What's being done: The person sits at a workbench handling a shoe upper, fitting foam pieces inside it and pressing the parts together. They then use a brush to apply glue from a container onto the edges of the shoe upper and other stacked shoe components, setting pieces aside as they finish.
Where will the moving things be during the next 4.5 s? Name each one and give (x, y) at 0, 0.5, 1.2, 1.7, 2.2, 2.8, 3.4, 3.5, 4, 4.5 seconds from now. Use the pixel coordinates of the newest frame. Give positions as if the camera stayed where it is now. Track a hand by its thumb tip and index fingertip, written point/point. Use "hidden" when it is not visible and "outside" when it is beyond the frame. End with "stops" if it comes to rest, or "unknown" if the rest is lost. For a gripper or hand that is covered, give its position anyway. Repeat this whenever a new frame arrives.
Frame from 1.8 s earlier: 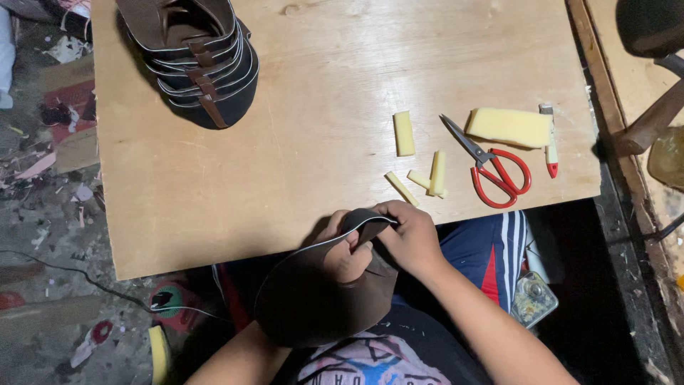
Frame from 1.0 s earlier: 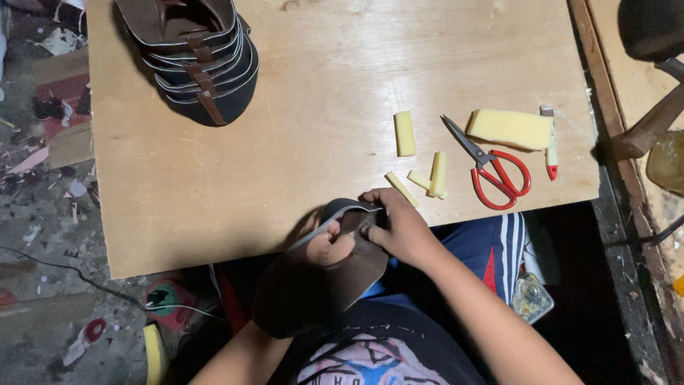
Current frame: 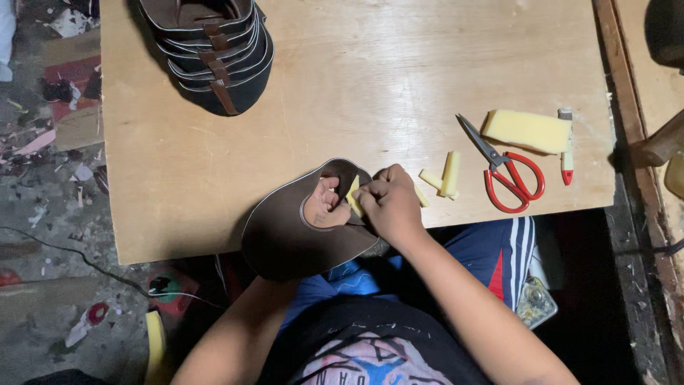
black shoe upper with brown lining: (308, 227) (311, 229) (317, 242) (334, 243) (317, 236) (316, 233) (337, 245) (315, 242) (329, 233) (331, 261)
wide yellow foam strip: (354, 195) (354, 201) (359, 206) (354, 203) (350, 201) (359, 215) hidden hidden hidden hidden
left hand: (362, 195)/(353, 160) (360, 195)/(346, 159) (360, 203)/(354, 203) (350, 214)/(349, 207) (342, 204)/(346, 202) (345, 205)/(348, 202) (349, 209)/(365, 203) (347, 205)/(368, 193) (355, 222)/(361, 198) (364, 229)/(374, 216)
right hand: (356, 194)/(361, 191) (349, 192)/(354, 186) (360, 197)/(366, 198) (357, 205)/(363, 198) (355, 214)/(362, 204) (359, 194)/(365, 190) (364, 211)/(354, 204) (379, 201)/(364, 201) (363, 214)/(369, 208) (357, 222)/(352, 214)

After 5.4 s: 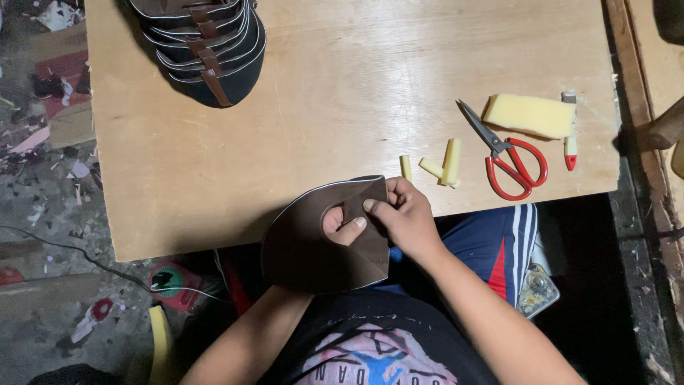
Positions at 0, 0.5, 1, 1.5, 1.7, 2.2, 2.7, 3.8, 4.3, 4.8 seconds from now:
black shoe upper with brown lining: (326, 241) (340, 274) (338, 270) (330, 274) (330, 270) (334, 271) (336, 272) (356, 257) (341, 269) (347, 269)
left hand: (363, 217)/(379, 195) (330, 205)/(337, 197) (309, 202)/(328, 193) (338, 198)/(341, 191) (329, 195)/(332, 188) (336, 196)/(336, 190) (347, 200)/(349, 194) (355, 205)/(359, 197) (358, 213)/(362, 200) (339, 205)/(351, 195)
right hand: (369, 204)/(372, 190) (361, 223)/(377, 220) (356, 234)/(368, 219) (350, 228)/(354, 221) (355, 221)/(370, 218) (359, 217)/(373, 205) (365, 212)/(371, 203) (368, 211)/(375, 203) (379, 208)/(385, 209) (368, 225)/(377, 218)

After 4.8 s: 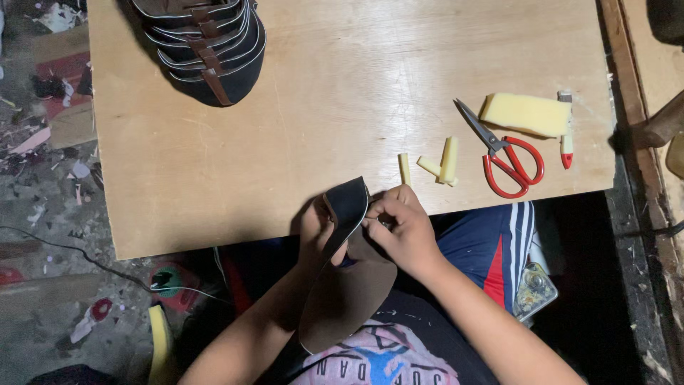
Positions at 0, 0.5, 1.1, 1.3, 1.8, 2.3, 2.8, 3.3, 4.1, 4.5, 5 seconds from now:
black shoe upper with brown lining: (346, 267) (366, 259) (346, 261) (354, 262) (366, 249) (351, 264) (350, 271) (354, 273) (364, 247) (347, 262) (349, 259)
left hand: (338, 204)/(350, 194) (359, 209)/(373, 201) (357, 211)/(359, 195) (365, 214)/(368, 199) (349, 198)/(361, 198) (342, 202)/(344, 196) (354, 216)/(348, 198) (346, 208)/(350, 197) (355, 204)/(365, 196) (349, 205)/(353, 202) (349, 204)/(354, 199)
right hand: (367, 223)/(376, 217) (375, 215)/(381, 202) (388, 204)/(390, 202) (375, 212)/(378, 200) (374, 211)/(372, 214) (363, 221)/(379, 211) (360, 232)/(367, 223) (370, 222)/(380, 225) (388, 206)/(388, 207) (370, 223)/(374, 220) (375, 218)/(373, 215)

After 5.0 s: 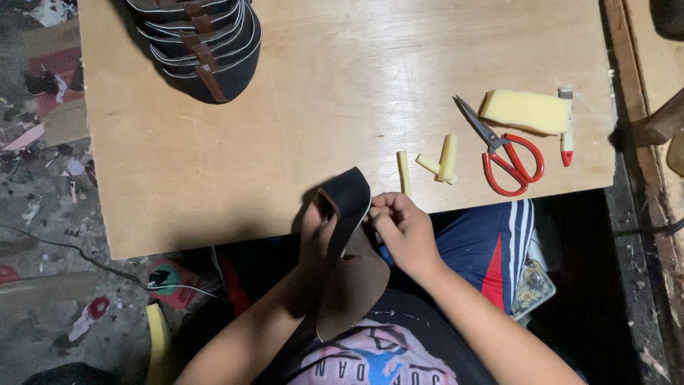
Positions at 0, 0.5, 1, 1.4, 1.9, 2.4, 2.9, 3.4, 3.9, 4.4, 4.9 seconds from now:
black shoe upper with brown lining: (347, 257) (356, 260) (360, 257) (364, 250) (345, 260) (387, 173) (408, 151) (420, 172) (361, 272) (361, 286) (358, 289)
left hand: (348, 202)/(352, 196) (354, 209)/(357, 200) (361, 205)/(365, 199) (359, 204)/(365, 196) (354, 201)/(365, 191) (374, 202)/(368, 181) (357, 175)/(350, 159) (361, 205)/(337, 158) (357, 209)/(365, 191) (354, 203)/(349, 207) (348, 206)/(343, 204)
right hand: (374, 215)/(371, 213) (373, 213)/(375, 219) (379, 213)/(380, 212) (367, 221)/(370, 208) (375, 216)/(382, 197) (383, 188)/(385, 174) (381, 181)/(388, 167) (394, 173)/(391, 173) (374, 205)/(381, 194) (365, 211)/(369, 204) (363, 215)/(366, 209)

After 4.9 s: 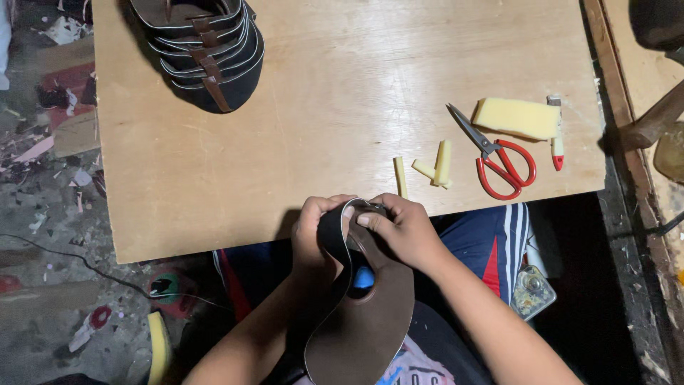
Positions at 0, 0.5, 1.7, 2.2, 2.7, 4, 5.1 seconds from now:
black shoe upper with brown lining: (358, 294) (361, 280) (335, 262) (448, 169) (367, 154) (314, 240) (326, 223)
left hand: (347, 211)/(342, 209) (354, 222)/(342, 201) (356, 229)/(370, 200) (370, 197)/(371, 160) (363, 182)/(363, 182) (356, 204)/(363, 203) (357, 198)/(354, 188)
right hand: (363, 221)/(365, 215) (365, 229)/(378, 214) (378, 215)/(378, 211) (407, 162)/(409, 159) (384, 165)/(395, 148) (390, 188)/(381, 182) (373, 222)/(362, 211)

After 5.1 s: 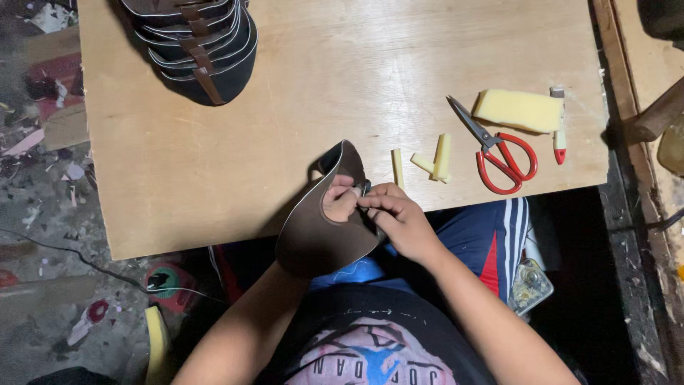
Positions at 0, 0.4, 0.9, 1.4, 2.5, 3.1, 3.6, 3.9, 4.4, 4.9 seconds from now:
black shoe upper with brown lining: (324, 217) (321, 225) (315, 219) (338, 230) (321, 234) (318, 240) (337, 262) (347, 253) stops
thin yellow foam strip: (398, 169) (392, 163) (391, 153) (392, 153) (389, 157) stops
left hand: (355, 192)/(352, 181) (357, 190)/(349, 187) (368, 196)/(367, 197) (355, 199)/(349, 200) (368, 200)/(362, 194) (351, 193)/(356, 185) (343, 194)/(353, 190) (337, 194)/(354, 190) (342, 187)/(345, 179) (325, 191)/(335, 188)
right hand: (371, 216)/(360, 205) (369, 194)/(378, 187) (370, 187)/(372, 178) (373, 184)/(380, 175) (365, 195)/(372, 184) (365, 210)/(357, 198) (368, 204)/(372, 197) (355, 219)/(352, 209) (352, 215)/(355, 207) (356, 210)/(376, 204)

